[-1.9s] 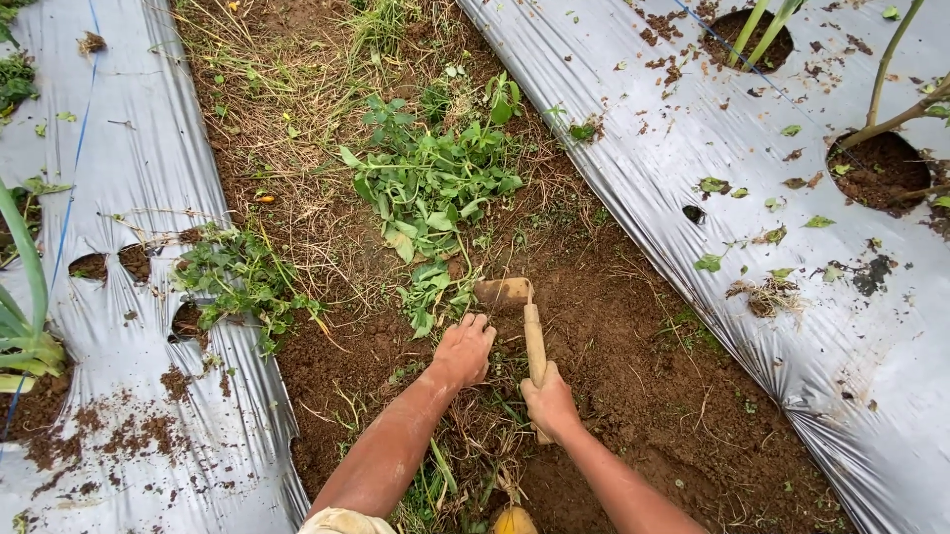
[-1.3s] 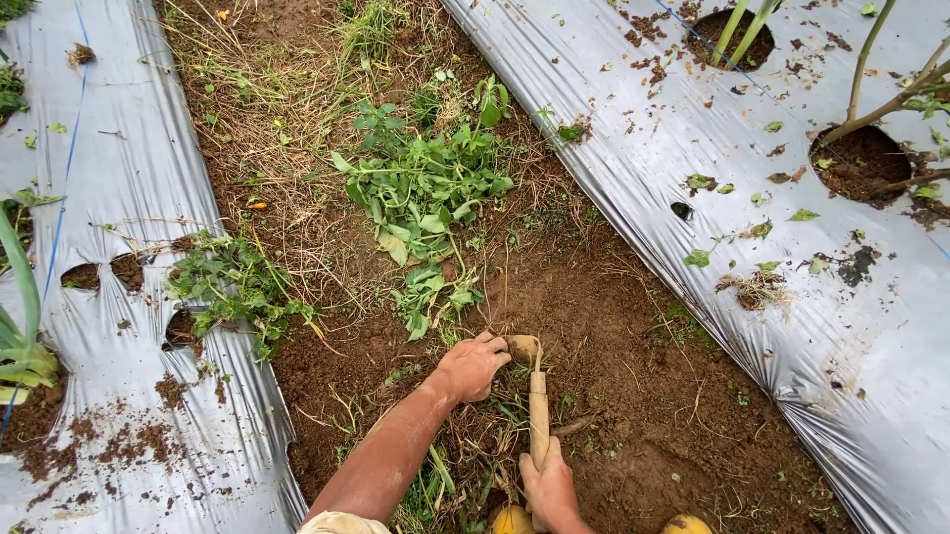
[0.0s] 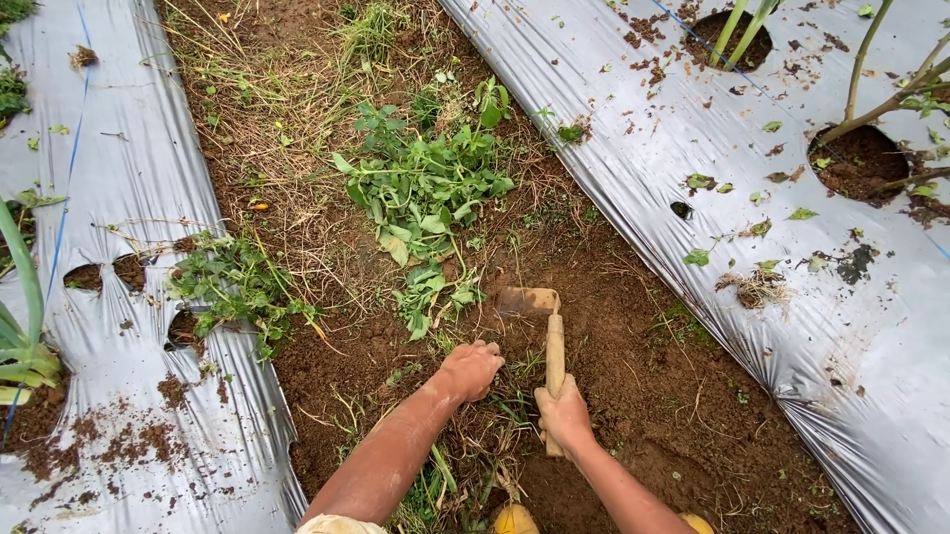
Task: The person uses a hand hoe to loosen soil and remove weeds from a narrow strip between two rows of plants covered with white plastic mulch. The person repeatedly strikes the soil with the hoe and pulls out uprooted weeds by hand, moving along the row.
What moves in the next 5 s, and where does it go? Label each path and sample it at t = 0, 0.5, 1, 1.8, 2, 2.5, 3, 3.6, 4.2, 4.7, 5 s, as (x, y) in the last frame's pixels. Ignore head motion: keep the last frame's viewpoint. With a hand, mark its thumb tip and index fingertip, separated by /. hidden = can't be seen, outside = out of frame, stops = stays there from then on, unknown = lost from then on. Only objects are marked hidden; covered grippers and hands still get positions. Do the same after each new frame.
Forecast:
hand hoe with wooden handle: (555, 347) (545, 407) (588, 359) (527, 251) (526, 203) (558, 262) (554, 285) (514, 278) (521, 299) (505, 308) (523, 358)
pile of uprooted grass and weeds: (466, 452) (472, 450) (468, 457) (468, 442) (475, 440) (467, 414) (467, 414) (467, 414) (467, 414) (453, 423) (458, 421)
small clump of broad-leaved weeds: (435, 300) (435, 300) (435, 300) (435, 300) (435, 300) (435, 287) (442, 291) (445, 301) (454, 320) (462, 322) (469, 343)
left hand: (470, 379)/(505, 360) (488, 376)/(529, 358) (479, 376)/(514, 367) (487, 367)/(485, 364) (497, 358)/(492, 358) (460, 320)/(451, 280) (442, 334)/(457, 292) (450, 337)/(455, 316) (420, 342)/(431, 341) (443, 336)/(460, 323) (475, 358)/(490, 332)
right hand: (537, 393)/(545, 388) (528, 461)/(536, 456) (557, 394)/(566, 395) (539, 306)/(549, 286) (539, 261)/(549, 239) (576, 313)/(587, 299) (564, 338)/(573, 331) (529, 327)/(536, 317) (531, 353)/(539, 349) (515, 359)/(524, 343) (533, 411)/(547, 396)

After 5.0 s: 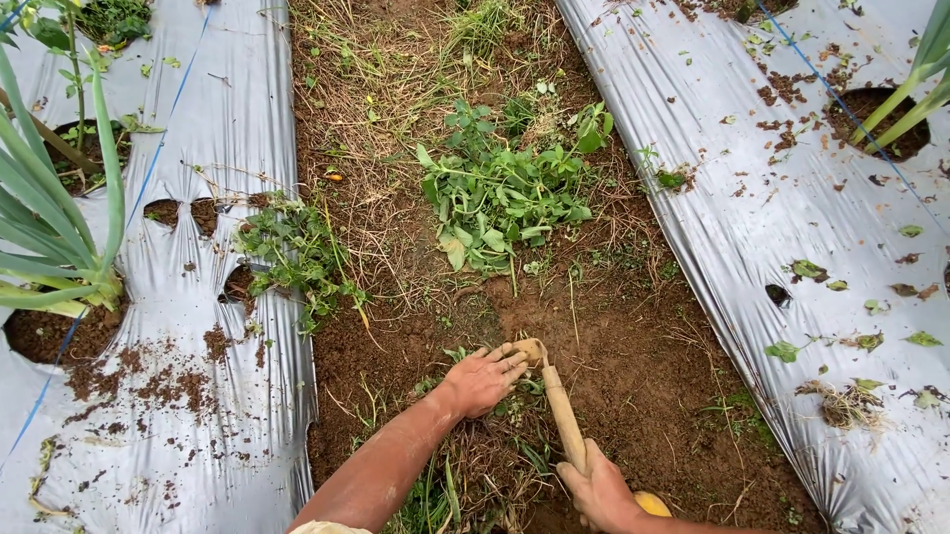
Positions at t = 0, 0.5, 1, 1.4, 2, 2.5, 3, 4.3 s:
hand hoe with wooden handle: (560, 403) (580, 345) (576, 340) (573, 343) (552, 396) (560, 335) (555, 329) (531, 347)
pile of uprooted grass and weeds: (482, 460) (477, 466) (473, 470) (472, 478) (470, 483) (469, 482) (468, 478) (465, 475)
left hand: (509, 390)/(529, 365) (505, 393)/(513, 374) (508, 397)/(510, 376) (514, 408)/(507, 378) (510, 406)/(504, 377) (507, 405)/(498, 384) (508, 401)/(496, 380) (507, 401)/(494, 367)
right hand: (560, 465)/(576, 450) (574, 403)/(582, 398) (570, 396)/(578, 387) (568, 399)/(578, 397) (558, 463)/(568, 447) (558, 388)/(568, 381) (555, 383)/(563, 378) (537, 402)/(545, 392)

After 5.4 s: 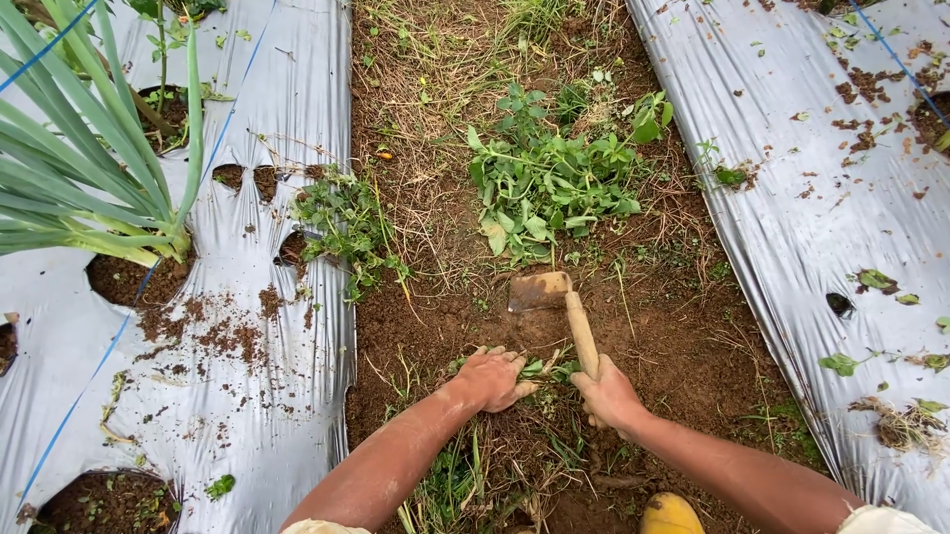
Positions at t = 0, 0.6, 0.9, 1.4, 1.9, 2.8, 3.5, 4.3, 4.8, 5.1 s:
hand hoe with wooden handle: (580, 326) (561, 306) (561, 301) (548, 309) (532, 317) (571, 364) (555, 332) (605, 311) (574, 277) (564, 302)
small clump of broad-leaved weeds: (543, 369) (527, 365) (526, 364) (525, 366) (524, 366) (533, 370) (534, 370) (549, 369) (547, 371) (524, 366)
left hand: (536, 385)/(522, 363) (528, 377)/(510, 355) (528, 375)/(508, 355) (525, 375)/(506, 357) (524, 377)/(505, 355) (528, 385)/(516, 359) (529, 383)/(516, 360) (531, 380)/(519, 361) (522, 367)/(512, 353) (490, 345)/(484, 339)
right hand: (578, 379)/(589, 372) (560, 357)/(570, 353) (553, 353)/(565, 352) (544, 362)/(555, 360) (543, 369)/(550, 361) (582, 425)/(588, 404) (564, 386)/(569, 378) (596, 362)/(606, 360) (572, 331)/(584, 326) (571, 356)/(582, 348)

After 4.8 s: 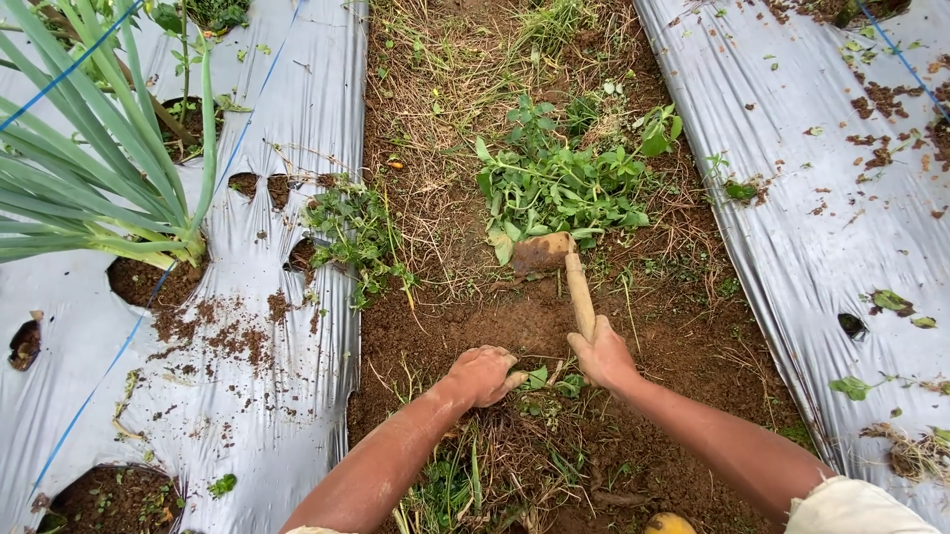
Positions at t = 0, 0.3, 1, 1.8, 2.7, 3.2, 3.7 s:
hand hoe with wooden handle: (579, 288) (568, 312) (574, 370) (619, 350) (612, 345) stops
pile of uprooted grass and weeds: (493, 452) (486, 447) (487, 447) (485, 456) (472, 451) (455, 429) (439, 406)
small clump of broad-leaved weeds: (549, 381) (526, 375) (526, 375) (526, 375) (526, 375) (490, 372) (454, 339)
left hand: (523, 376)/(514, 362) (492, 353)/(487, 347) (490, 365)/(482, 355) (464, 375)/(452, 356) (447, 474)/(377, 445) (465, 448)/(395, 458) (450, 415)/(400, 440)
right hand: (574, 341)/(587, 337) (572, 366)/(584, 360) (580, 433)/(590, 422) (607, 516)/(621, 484) (547, 397)/(571, 372) (481, 396)/(499, 381) (459, 365)/(466, 345)

